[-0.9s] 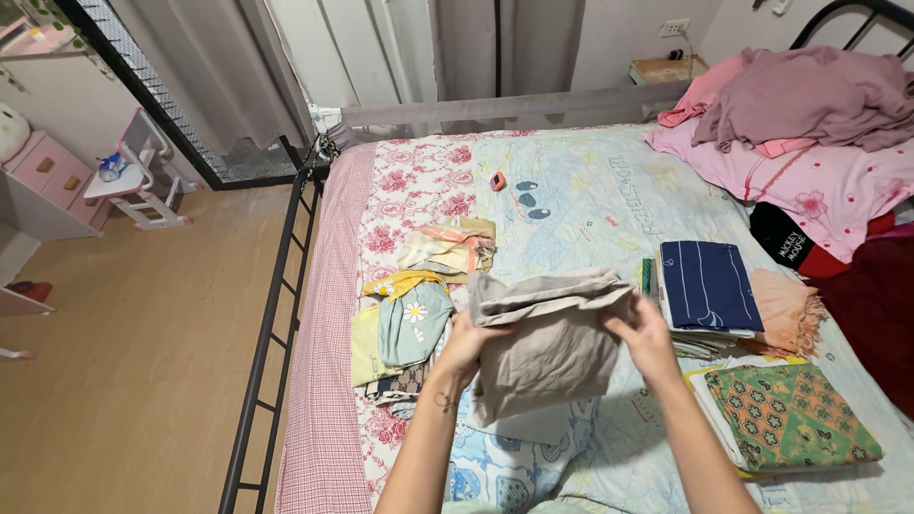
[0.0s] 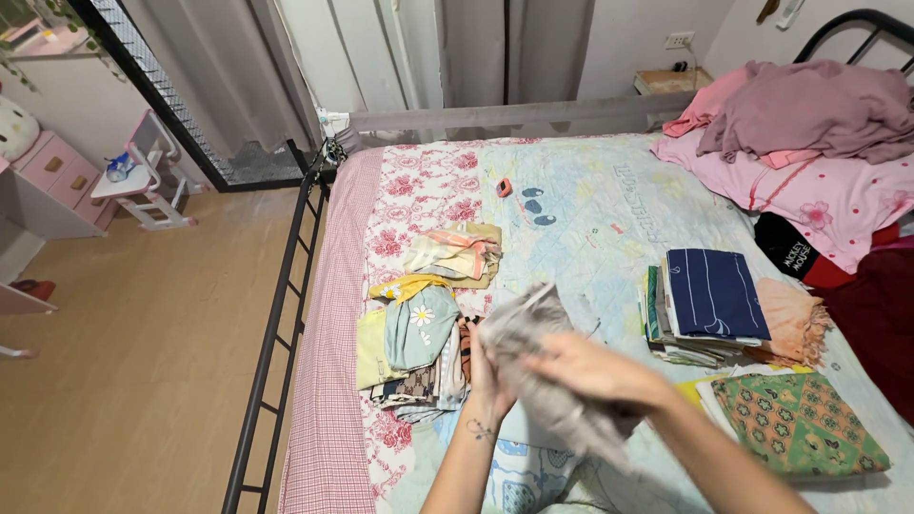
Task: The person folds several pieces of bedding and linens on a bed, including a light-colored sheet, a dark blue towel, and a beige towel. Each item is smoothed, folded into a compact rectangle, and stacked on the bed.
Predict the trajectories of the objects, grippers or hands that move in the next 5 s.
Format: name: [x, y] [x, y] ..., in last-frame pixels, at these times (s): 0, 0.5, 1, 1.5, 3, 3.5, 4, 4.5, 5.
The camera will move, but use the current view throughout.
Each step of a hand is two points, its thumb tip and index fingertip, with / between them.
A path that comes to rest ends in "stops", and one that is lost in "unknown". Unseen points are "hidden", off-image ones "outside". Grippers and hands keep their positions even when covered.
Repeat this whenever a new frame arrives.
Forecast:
beige folded cloth: [557, 374] [485, 419] [494, 408] [484, 368] [717, 334] [720, 312] [746, 255] [715, 296] [710, 287]
left hand: [485, 326]/[513, 323] [468, 361]/[505, 343] [464, 363]/[498, 343] [494, 347]/[515, 317] [706, 311]/[689, 299] [682, 243]/[708, 264] [719, 276]/[703, 258] [687, 326]/[691, 290] [670, 348]/[652, 326]
right hand: [526, 365]/[533, 372] [472, 366]/[451, 381] [498, 353]/[511, 339] [487, 353]/[503, 292] [711, 278]/[714, 296] [783, 326]/[758, 314] [783, 287]/[776, 282] [749, 330]/[761, 317] [684, 309]/[686, 256]

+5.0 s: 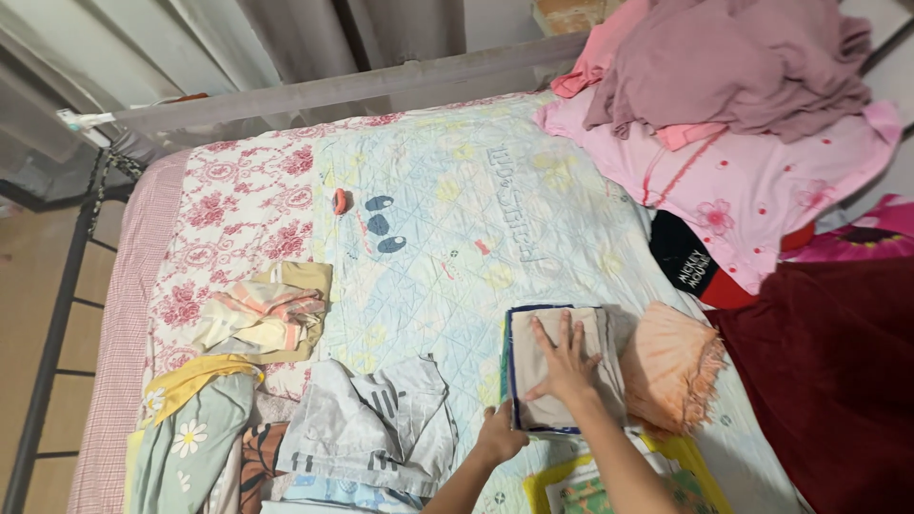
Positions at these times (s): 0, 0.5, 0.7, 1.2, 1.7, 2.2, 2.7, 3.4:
plain pale blue cloth: [303, 508] [303, 508] [303, 508] [303, 508] outside outside outside outside
left hand: [522, 441]/[508, 401] [461, 448]/[443, 422] [459, 449]/[445, 426] [384, 487]/[382, 460] outside outside outside outside
right hand: [530, 401]/[536, 319] [527, 397]/[546, 324] [532, 398]/[543, 321] [409, 488]/[406, 427] outside outside outside outside

